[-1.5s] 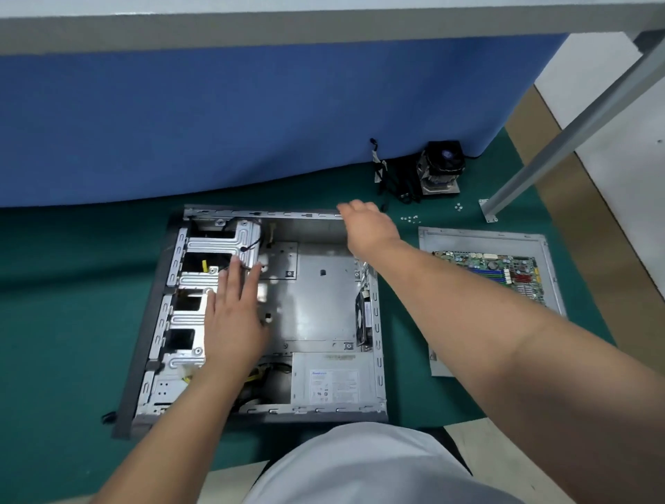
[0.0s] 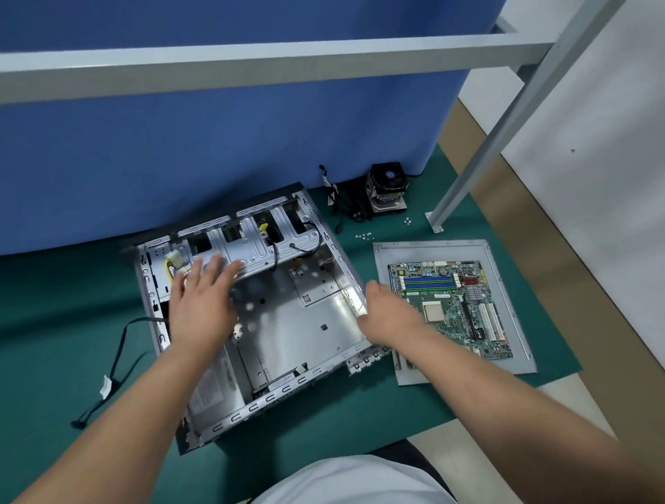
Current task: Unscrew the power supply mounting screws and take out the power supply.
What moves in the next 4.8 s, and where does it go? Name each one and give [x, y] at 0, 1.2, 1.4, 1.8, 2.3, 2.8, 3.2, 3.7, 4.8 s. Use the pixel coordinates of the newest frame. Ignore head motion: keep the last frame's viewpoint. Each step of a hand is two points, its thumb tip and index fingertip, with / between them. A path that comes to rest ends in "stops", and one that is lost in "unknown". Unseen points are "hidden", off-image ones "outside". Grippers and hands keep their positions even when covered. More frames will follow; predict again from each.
open metal computer case: [265, 312] [275, 298] [275, 297] [273, 299] [277, 304] [270, 301] [268, 307] [263, 308] [263, 308]
yellow and green screwdriver: hidden hidden hidden hidden hidden hidden hidden [395, 308] [375, 307]
silver power supply with cables: [213, 387] [207, 351] [207, 354] [206, 353] [209, 360] [205, 356] [197, 368] [189, 376] [189, 376]
black cable with white tag: [117, 355] [117, 355] [132, 313] [135, 270] [138, 261] [148, 271] stops
left hand: [219, 304]/[228, 262] [178, 300]/[162, 260] [149, 289]/[154, 308] [150, 267]/[148, 261] [160, 257]/[163, 259] [181, 306]/[177, 281] [172, 319]/[168, 292] [256, 288]/[254, 248] [278, 279]/[269, 250]
right hand: [363, 313]/[367, 296] [360, 289]/[359, 265] [355, 289]/[361, 272] [354, 289]/[362, 275] [354, 290]/[364, 273] [358, 292]/[356, 255] [358, 302]/[352, 261] [388, 304]/[395, 300] [365, 317]/[359, 327]

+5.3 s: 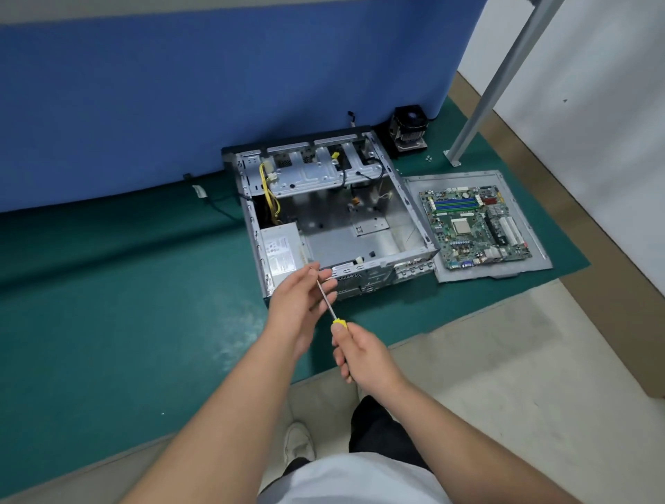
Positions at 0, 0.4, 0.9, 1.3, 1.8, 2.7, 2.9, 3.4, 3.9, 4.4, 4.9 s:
yellow and green screwdriver: [340, 325] [330, 347] [323, 330] [319, 328] [323, 336] [331, 340] [334, 340] [329, 343] [331, 342] stops
left hand: [314, 275]/[320, 268] [311, 299]/[313, 293] [306, 283]/[306, 276] [304, 282]/[304, 278] [308, 291]/[311, 288] [323, 307]/[322, 300] [333, 309]/[323, 312] [327, 309]/[324, 308] [321, 316]/[326, 310] [325, 319]/[328, 314] [315, 287]/[318, 288]
right hand: [334, 324]/[333, 346] [324, 348]/[323, 360] [321, 331]/[316, 338] [316, 330]/[312, 336] [313, 337]/[332, 347] [325, 348]/[320, 356] [320, 352]/[329, 351] [326, 348]/[322, 361] [331, 348]/[317, 368] [338, 339]/[319, 363] [326, 349]/[333, 358]

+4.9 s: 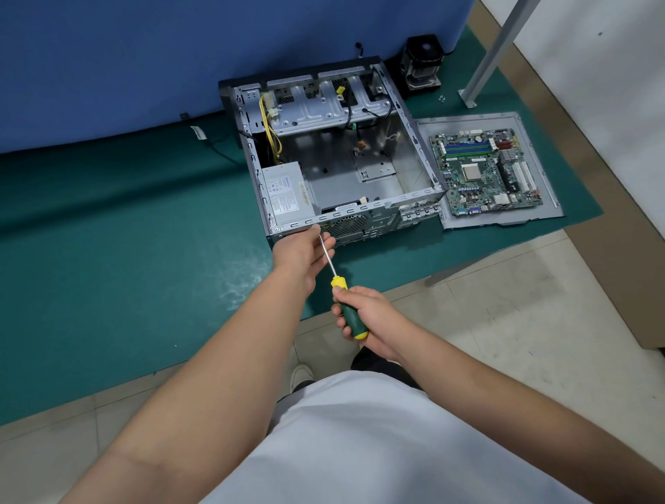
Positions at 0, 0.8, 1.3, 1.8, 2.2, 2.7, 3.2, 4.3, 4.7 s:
yellow and green screwdriver: [339, 284] [345, 287] [370, 208] [411, 151] [454, 103] [406, 106] [412, 104] [444, 109] [429, 124]
small silver screw: [317, 229] [316, 229] [337, 219] [384, 171] hidden hidden hidden hidden hidden
left hand: [319, 231]/[322, 232] [310, 228]/[310, 228] [337, 223]/[333, 222] [386, 174]/[384, 168] [376, 104]/[371, 87] [362, 111]/[364, 91] [361, 112]/[365, 90] [363, 111]/[365, 92] [369, 97]/[367, 90]
right hand: [330, 290]/[337, 300] [335, 297]/[342, 302] [342, 214]/[343, 218] [392, 165]/[395, 164] [438, 119]/[438, 116] [404, 110]/[404, 113] [413, 105]/[414, 112] [432, 114]/[434, 121] [426, 125]/[418, 135]

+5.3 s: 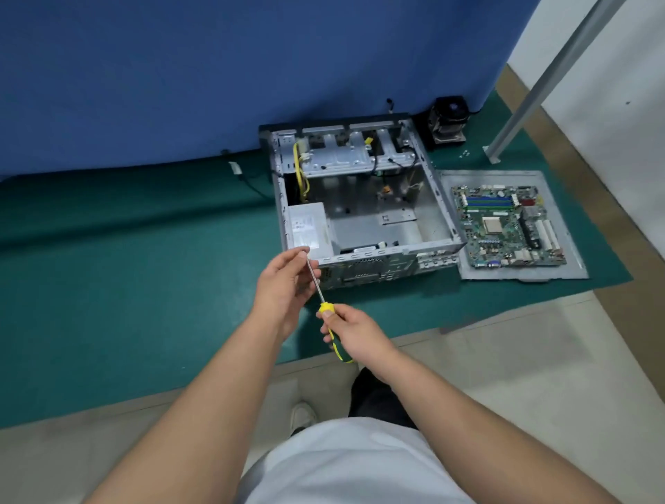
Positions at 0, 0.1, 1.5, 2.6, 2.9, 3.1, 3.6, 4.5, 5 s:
yellow and green screwdriver: [326, 310] [318, 324] [312, 332] [312, 331] [311, 333] [310, 331] [309, 333] [308, 332] [318, 332]
left hand: [306, 257]/[309, 253] [299, 274]/[302, 270] [301, 286]/[300, 278] [312, 303]/[304, 301] [307, 301]/[313, 297] [320, 299]/[307, 301] [313, 298]/[309, 299] [306, 274]/[306, 278] [306, 273]/[304, 277]
right hand: [326, 313]/[318, 321] [316, 327]/[311, 337] [309, 330]/[309, 340] [295, 329]/[309, 340] [304, 343]/[301, 348] [291, 347]/[309, 345] [297, 348]/[295, 351] [293, 342]/[294, 348] [306, 340]/[311, 344]

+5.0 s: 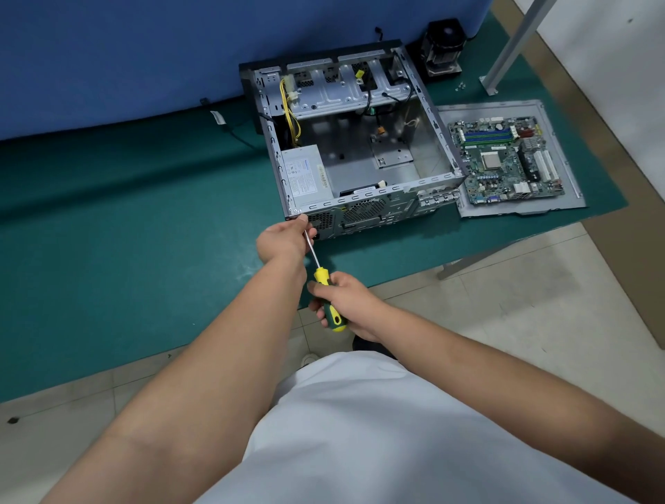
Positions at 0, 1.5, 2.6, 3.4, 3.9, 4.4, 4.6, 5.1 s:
yellow and green screwdriver: [322, 276] [486, 85] [473, 80] [439, 146] [440, 144] [444, 125] [446, 116] hidden
small silver screw: [304, 223] [463, 98] hidden hidden hidden hidden hidden hidden
left hand: [305, 220]/[303, 225] [438, 92]/[433, 83] [416, 79]/[409, 60] [369, 96]/[360, 85] [356, 134]/[346, 99] [310, 108]/[296, 92] [296, 109]/[274, 104] [305, 103]/[296, 100]
right hand: [311, 285]/[317, 289] [467, 100]/[468, 97] [468, 82]/[467, 90] [438, 149]/[444, 154] [444, 144]/[449, 145] [419, 122]/[417, 116] [399, 153]/[397, 153] [399, 165]/[402, 174]

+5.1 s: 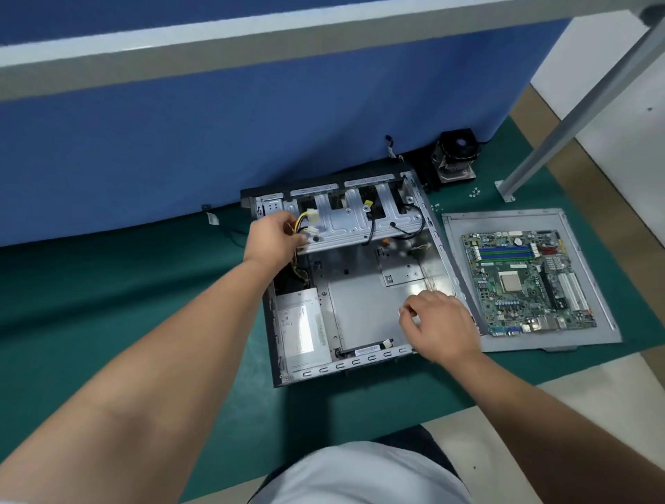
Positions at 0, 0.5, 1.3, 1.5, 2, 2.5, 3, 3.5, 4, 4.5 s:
silver power supply with cables: [302, 328] [302, 328] [302, 324] [300, 316] [300, 311] [299, 312] [298, 304] stops
left hand: [305, 237]/[296, 233] [314, 321]/[315, 296] [304, 378]/[301, 316] [289, 363]/[298, 315] [293, 356]/[297, 320] [300, 354]/[303, 310] [298, 339]/[300, 303] [296, 326]/[300, 305] [287, 278]/[266, 245] [285, 276]/[261, 244]
right hand: [407, 310]/[410, 315] [410, 310]/[413, 319] [318, 382]/[338, 338] [328, 366]/[336, 330] [329, 364]/[337, 328] [314, 349]/[322, 317] [312, 337]/[315, 303] [315, 333]/[326, 315] [296, 248]/[305, 237] [282, 250]/[287, 245]

